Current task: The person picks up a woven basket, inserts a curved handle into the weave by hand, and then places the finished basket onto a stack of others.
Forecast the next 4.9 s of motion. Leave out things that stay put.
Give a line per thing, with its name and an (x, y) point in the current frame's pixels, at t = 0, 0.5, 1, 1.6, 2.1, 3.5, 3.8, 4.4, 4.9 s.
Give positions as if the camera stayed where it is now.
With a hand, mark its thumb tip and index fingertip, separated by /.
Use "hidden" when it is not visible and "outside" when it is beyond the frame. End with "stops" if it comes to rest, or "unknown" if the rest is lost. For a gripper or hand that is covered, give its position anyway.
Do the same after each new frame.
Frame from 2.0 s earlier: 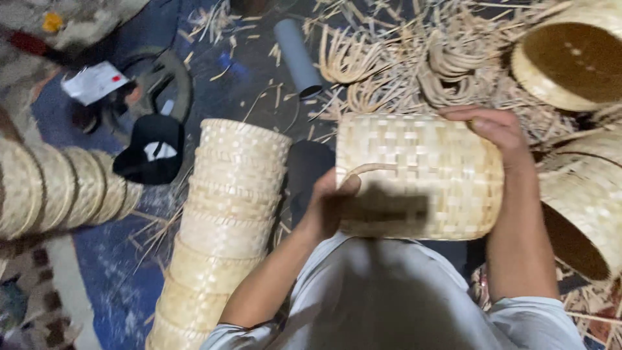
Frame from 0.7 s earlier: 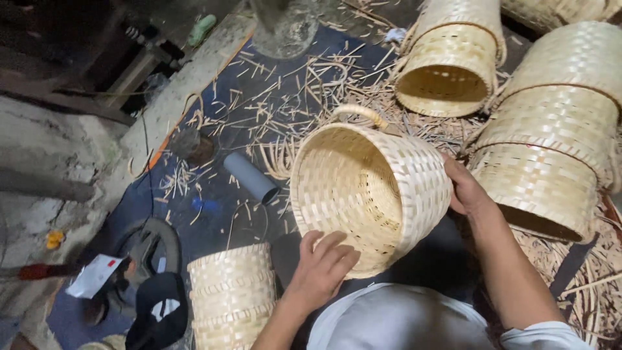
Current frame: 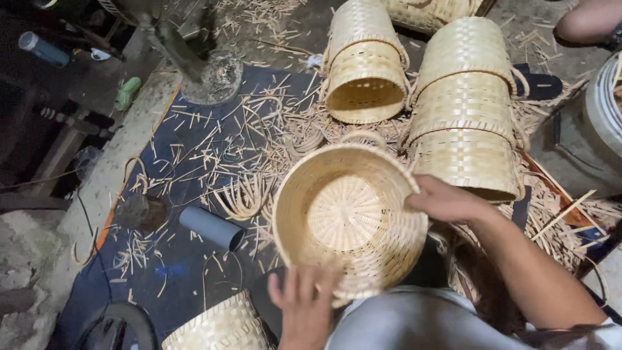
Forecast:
woven bamboo basket: (350, 219) (378, 105) (374, 65) (346, 106) (336, 127) stops
woven bamboo basket: (212, 326) (212, 326) (212, 326) (212, 326) (212, 326) (153, 261) (161, 270) (171, 278) (172, 278)
left hand: (331, 292)/(326, 267) (302, 312)/(269, 300) (294, 306)/(273, 301) (297, 303)/(276, 301) outside (202, 307)/(156, 318) (186, 296)/(166, 302) (186, 297)/(172, 311) (186, 297)/(172, 312)
right hand: (407, 204)/(393, 190) (400, 145)/(400, 144) (381, 100)/(392, 100) (370, 122)/(375, 122) unknown

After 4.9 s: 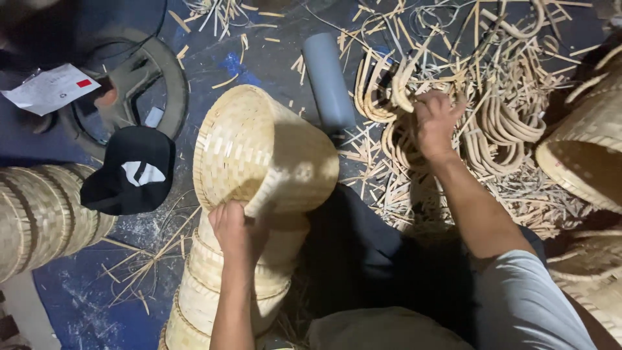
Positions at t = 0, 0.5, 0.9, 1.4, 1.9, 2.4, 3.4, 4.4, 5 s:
woven bamboo basket: (264, 154) (279, 177) (298, 206) (350, 268) (392, 306) (387, 343) outside outside outside
curved rattan handle: (402, 86) (390, 226) (379, 248) (475, 244) (495, 293) outside outside outside outside
left hand: (272, 204)/(250, 210) (253, 207)/(239, 203) (186, 247)/(203, 219) (227, 255)/(243, 230) (292, 271)/(281, 240) (303, 212)/(296, 199) outside/(531, 330) outside/(567, 341) outside/(570, 340)
right hand: (421, 111)/(415, 104) (407, 249)/(408, 241) (388, 269)/(393, 264) (444, 265)/(440, 223) (437, 344)/(471, 274) outside/(457, 338) outside outside/(616, 335) outside

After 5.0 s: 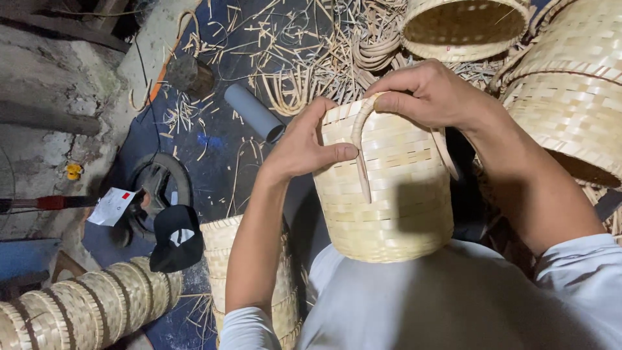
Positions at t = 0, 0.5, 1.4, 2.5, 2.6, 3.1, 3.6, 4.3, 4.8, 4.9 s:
curved rattan handle: (379, 102) (375, 70) (379, 120) (359, 118) (358, 118) (356, 120) (356, 117) (317, 119) (310, 127) (312, 127)
left hand: (358, 155)/(339, 119) (358, 147)/(339, 122) (358, 144)/(351, 114) (334, 119)/(337, 111) (334, 118)/(337, 110) (335, 120)/(338, 114) (336, 119)/(340, 114) (300, 106)/(323, 115) (305, 110)/(330, 114) (309, 106)/(334, 114)
right hand: (378, 106)/(369, 97) (374, 75)/(371, 60) (377, 126)/(371, 113) (387, 175)/(376, 101) (386, 174)/(377, 102) (387, 178)/(380, 106) (390, 175)/(376, 103) (340, 116)/(343, 103) (329, 124)/(326, 107) (332, 124)/(333, 106)

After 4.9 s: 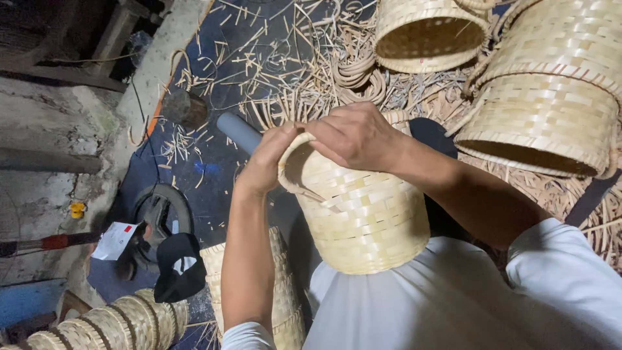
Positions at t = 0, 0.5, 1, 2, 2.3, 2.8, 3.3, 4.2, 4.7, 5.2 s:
woven bamboo basket: (362, 196) (367, 197) (368, 198) (373, 204) (369, 196) (359, 195) (363, 183) (364, 181) (360, 181) (326, 161)
curved rattan handle: (294, 146) (297, 153) (313, 150) (345, 147) (335, 137) (316, 137) (296, 144) (299, 145) (298, 146) (251, 160)
left hand: (290, 127)/(315, 132) (292, 131)/(320, 135) (303, 130)/(325, 139) (331, 125)/(322, 159) (321, 123)/(320, 151) (298, 136)/(297, 130) (388, 221)/(364, 207) (391, 220)/(362, 206) (382, 213)/(352, 197) (256, 170)/(257, 166)
right hand: (313, 142)/(311, 125) (318, 142)/(314, 126) (335, 142)/(335, 133) (355, 156)/(379, 159) (346, 149)/(368, 142) (321, 145)/(338, 133) (314, 146)/(331, 135) (318, 149)/(330, 134) (327, 149)/(329, 135) (386, 135)/(383, 106)

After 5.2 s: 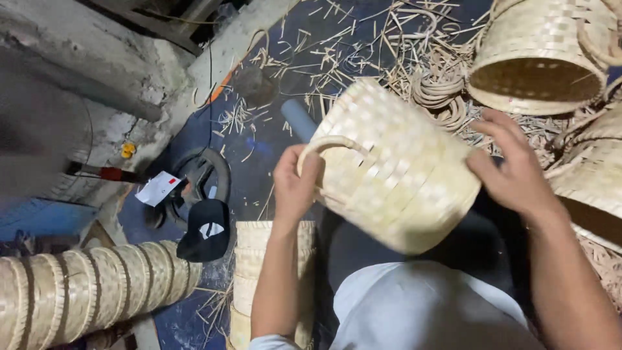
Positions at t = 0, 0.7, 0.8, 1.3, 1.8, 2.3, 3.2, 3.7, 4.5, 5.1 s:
woven bamboo basket: (394, 167) (442, 182) (439, 180) (440, 186) (437, 184) (439, 186) (446, 190) (432, 192) (438, 191) (437, 207)
curved rattan handle: (319, 146) (363, 172) (362, 168) (360, 188) (356, 190) (359, 182) (373, 201) (360, 197) (367, 207) (369, 252)
left hand: (321, 157)/(322, 153) (362, 188)/(371, 188) (361, 188)/(369, 183) (387, 235)/(375, 205) (390, 231)/(377, 217) (390, 224)/(382, 203) (334, 201)/(376, 184) (369, 201)/(369, 198) (371, 220)/(374, 202) (376, 213)/(391, 197)
right hand: (466, 158)/(471, 126) (512, 131)/(499, 117) (502, 134)/(494, 113) (499, 154)/(489, 122) (490, 152)/(475, 127) (489, 146)/(474, 122) (508, 158)/(490, 127) (495, 172)/(484, 136) (506, 187)/(500, 147) (465, 206)/(472, 181)

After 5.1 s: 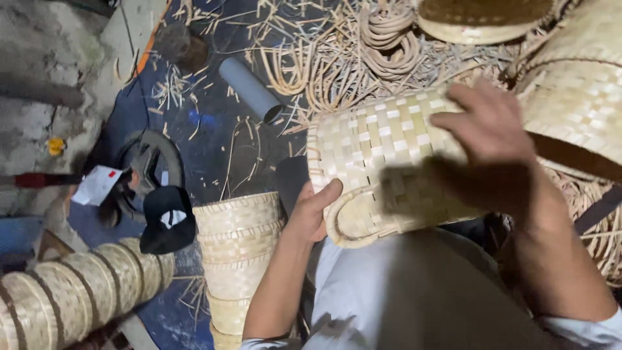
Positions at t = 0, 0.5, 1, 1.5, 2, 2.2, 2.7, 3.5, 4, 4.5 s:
woven bamboo basket: (398, 165) (413, 163) (404, 163) (175, 164) (249, 160) (289, 139) (309, 160) (306, 183) (347, 177) (369, 166)
curved rattan handle: (335, 226) (346, 235) (340, 231) (186, 261) (223, 264) (261, 222) hidden hidden hidden hidden
curved rattan handle: hidden hidden hidden (338, 169) (338, 111) (340, 114) (345, 120) (357, 136) (474, 108) (500, 90)
left hand: (336, 184)/(350, 163) (343, 191)/(356, 170) (335, 191)/(342, 169) (146, 230)/(134, 203) (191, 236)/(176, 203) (236, 203)/(225, 174) (239, 181)/(248, 166) (240, 141)/(237, 152) (300, 154)/(284, 152) (338, 122)/(334, 112)
right hand: (425, 161)/(429, 133) (384, 185)/(384, 145) (382, 178)/(383, 138) (364, 166)/(366, 162) (347, 128)/(337, 113) (371, 99)/(344, 99) (354, 152)/(345, 110) (376, 208)/(352, 156) (478, 103)/(462, 74) (519, 24)/outside

